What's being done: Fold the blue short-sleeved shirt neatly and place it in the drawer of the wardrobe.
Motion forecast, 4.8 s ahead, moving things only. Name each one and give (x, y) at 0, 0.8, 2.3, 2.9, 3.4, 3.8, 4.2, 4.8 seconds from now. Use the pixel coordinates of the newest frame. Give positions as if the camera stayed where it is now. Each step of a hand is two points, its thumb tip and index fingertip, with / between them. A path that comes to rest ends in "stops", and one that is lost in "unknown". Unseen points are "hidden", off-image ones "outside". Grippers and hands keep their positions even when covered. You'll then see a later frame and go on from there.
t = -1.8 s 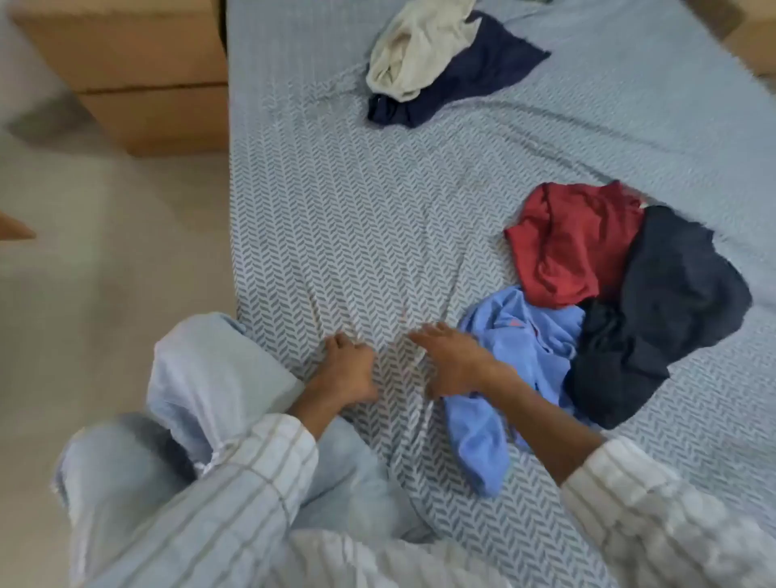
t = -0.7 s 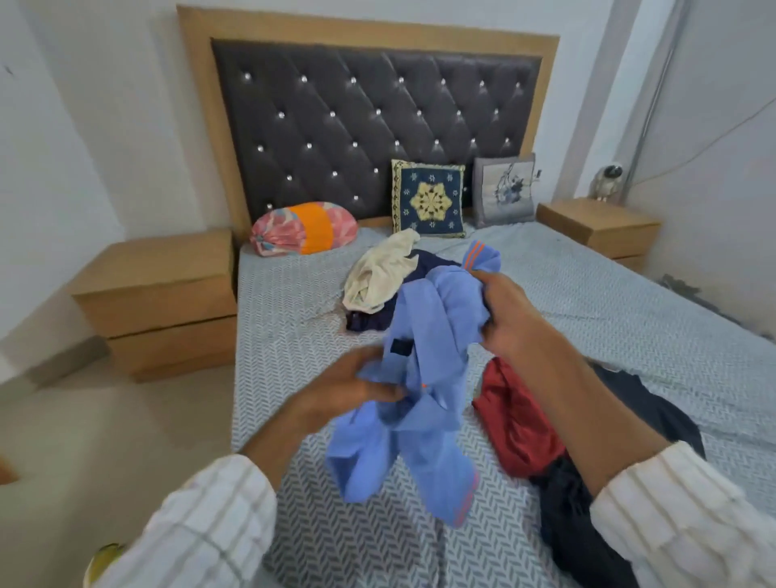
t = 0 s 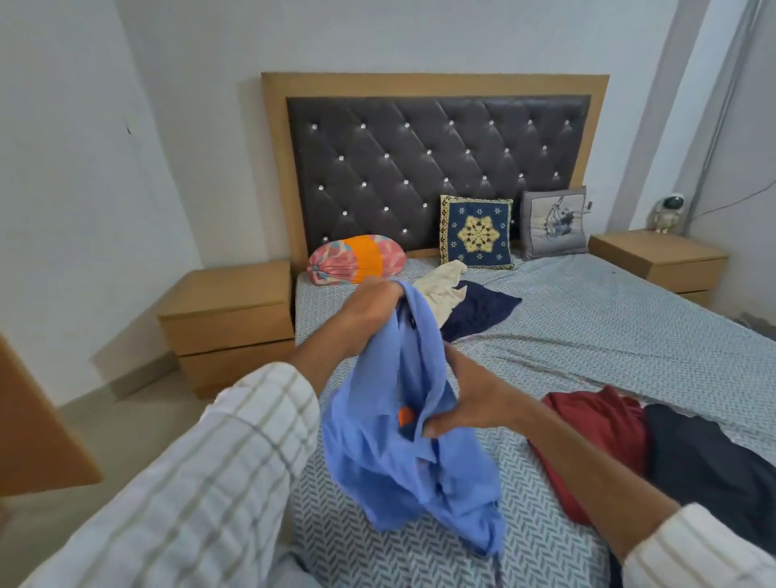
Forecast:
blue short-sleeved polo shirt: (406, 443) (431, 459) (453, 393) (429, 454) (431, 281) (438, 342) (433, 478) (430, 517)
left hand: (403, 293)/(401, 303) (379, 347)/(363, 361) (305, 213)/(310, 224) (333, 324)/(317, 324) (318, 175)/(323, 172) (328, 325)/(331, 319) (317, 562)/(330, 569) outside
right hand: (416, 427)/(411, 349) (496, 339)/(519, 335) (593, 197)/(614, 232) (552, 340)/(579, 345) (540, 198)/(526, 186) (555, 327)/(541, 318) (569, 563)/(542, 543) outside

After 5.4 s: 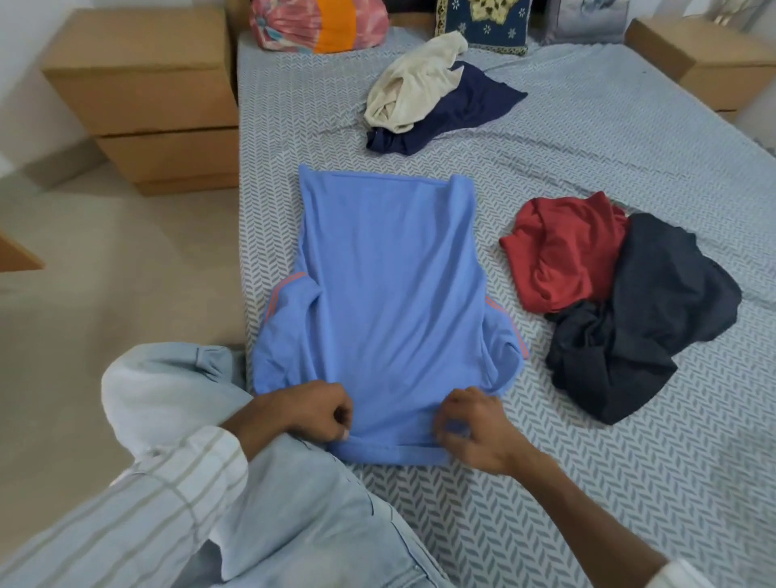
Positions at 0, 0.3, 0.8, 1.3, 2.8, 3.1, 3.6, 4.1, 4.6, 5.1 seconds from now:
blue short-sleeved polo shirt: (390, 309) (386, 300) (397, 290) (397, 285) (402, 308) (390, 298) (380, 302) (378, 301) (378, 303) (371, 286)
left hand: (342, 432)/(343, 430) (421, 409)/(412, 402) (469, 418)/(465, 416) (517, 323)/(507, 319) (275, 323)/(260, 308) (266, 327)/(261, 331) (255, 330)/(250, 326) (201, 335)/(209, 324) (228, 339)/(225, 331) (203, 336)/(184, 321)
right hand: (444, 437)/(439, 436) (519, 344)/(526, 362) (583, 346)/(588, 343) (564, 360)/(572, 368) (325, 342)/(330, 336) (267, 392)/(273, 367) (278, 383)/(266, 377) (276, 384)/(262, 378) (258, 393)/(246, 379) (241, 296)/(242, 292)

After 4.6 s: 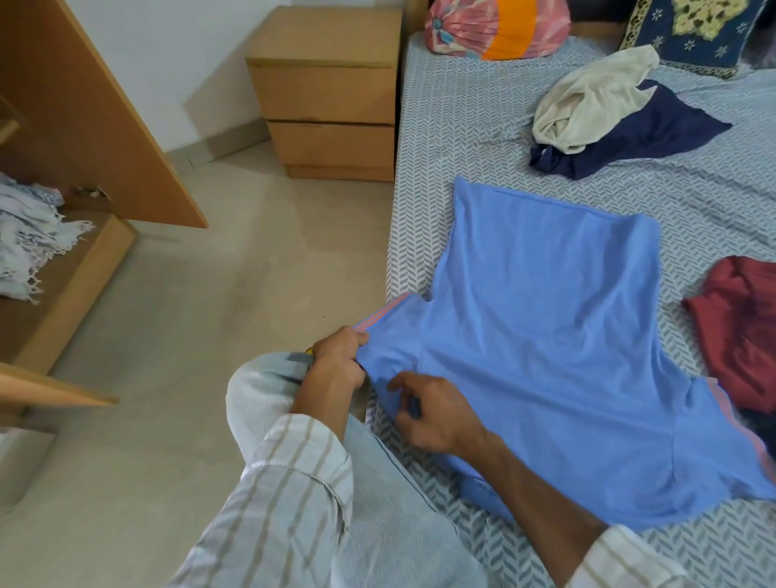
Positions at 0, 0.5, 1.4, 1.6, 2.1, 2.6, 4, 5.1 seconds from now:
blue short-sleeved polo shirt: (548, 349) (535, 326) (531, 344) (515, 340) (513, 336) (541, 327) (547, 340) (559, 347)
left hand: (374, 342)/(374, 334) (353, 334)/(341, 316) (435, 288)/(430, 289) (426, 281)/(426, 281) (423, 284)/(424, 264) (572, 274)/(573, 261) (608, 286)/(618, 262) (427, 305)/(414, 316)
right hand: (404, 411)/(390, 390) (391, 301)/(391, 297) (459, 221)/(459, 221) (451, 195)/(469, 190) (465, 182)/(467, 181) (689, 293)/(685, 292) (674, 304)/(676, 295) (462, 330)/(456, 328)

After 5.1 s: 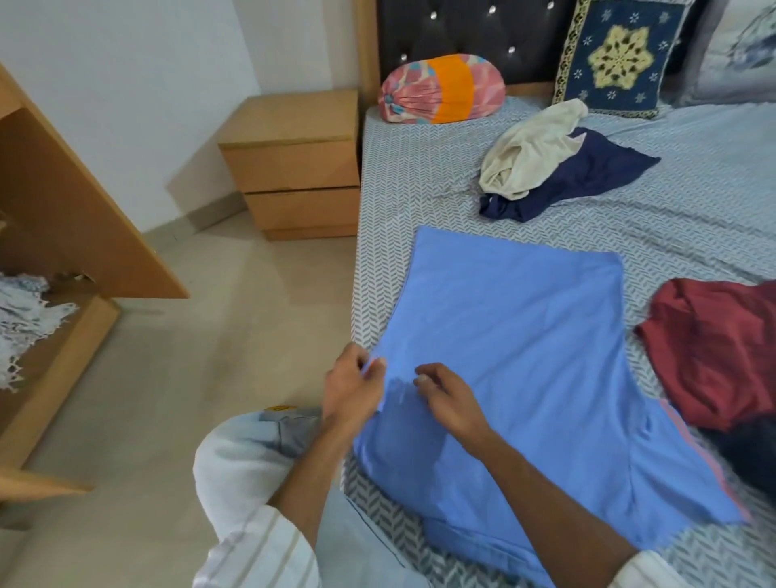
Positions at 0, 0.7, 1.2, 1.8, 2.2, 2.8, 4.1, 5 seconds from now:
blue short-sleeved polo shirt: (509, 388) (538, 388) (542, 396) (540, 388) (542, 372) (546, 377) (546, 379) (545, 393)
left hand: (379, 361)/(366, 373) (439, 478)/(433, 426) (459, 507)/(470, 456) (474, 351)/(492, 342) (467, 290)/(470, 297) (494, 251)/(505, 229) (525, 229)/(523, 230) (460, 469)/(426, 462)
right hand: (420, 379)/(415, 378) (515, 397)/(526, 380) (548, 399)/(551, 391) (489, 367)/(496, 365) (494, 367)/(502, 362) (505, 368)/(510, 356) (509, 370)/(519, 374) (514, 387)/(554, 389)

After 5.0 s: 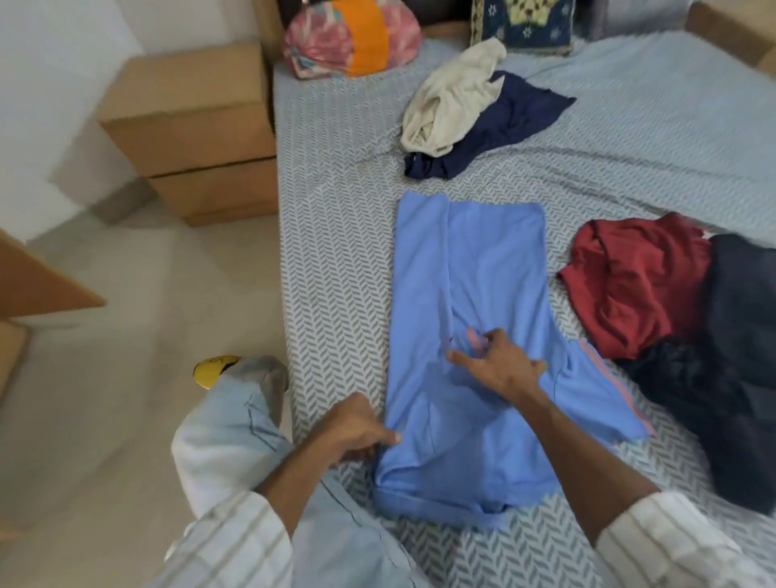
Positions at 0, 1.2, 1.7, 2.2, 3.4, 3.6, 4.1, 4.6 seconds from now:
blue short-sleeved polo shirt: (475, 352) (484, 357) (456, 350) (452, 351) (452, 348) (453, 347) (448, 355) (448, 345)
left hand: (402, 439)/(371, 437) (482, 415)/(465, 402) (434, 338)/(448, 371) (430, 382)/(432, 375) (464, 353)/(453, 351) (456, 351)/(446, 348) (448, 359)/(434, 354) (456, 346)/(441, 342)
right hand: (447, 351)/(486, 345) (628, 406)/(629, 422) (425, 413)/(425, 397) (540, 439)/(542, 410) (484, 247)/(499, 237) (491, 220)/(505, 214) (466, 212)/(468, 216) (474, 290)/(485, 274)

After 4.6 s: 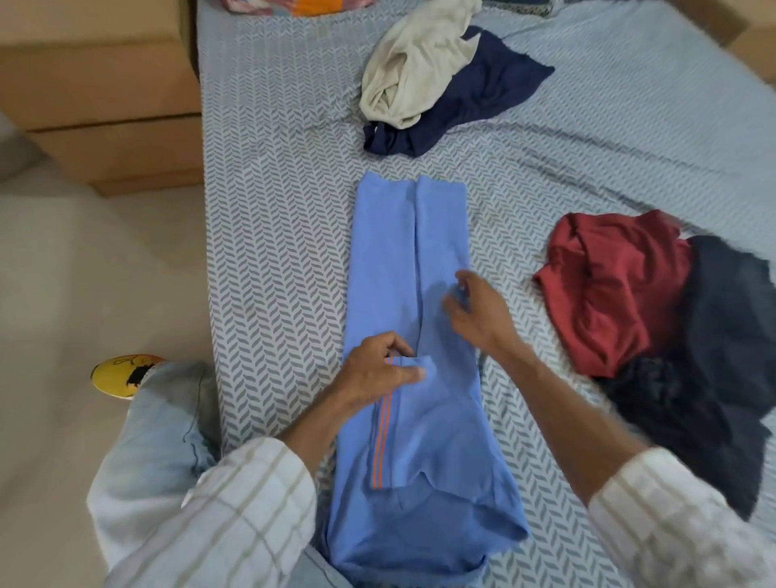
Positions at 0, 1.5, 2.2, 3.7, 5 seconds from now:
blue short-sleeved polo shirt: (415, 366) (409, 377) (410, 350) (411, 338) (421, 476)
left hand: (426, 374)/(408, 365) (372, 270)/(349, 276) (369, 176)/(365, 187) (368, 250)/(362, 243) (320, 548)/(340, 541)
right hand: (446, 299)/(457, 277) (458, 247)/(465, 258) (454, 179)/(453, 187) (462, 251)/(471, 258) (518, 577)/(512, 561)

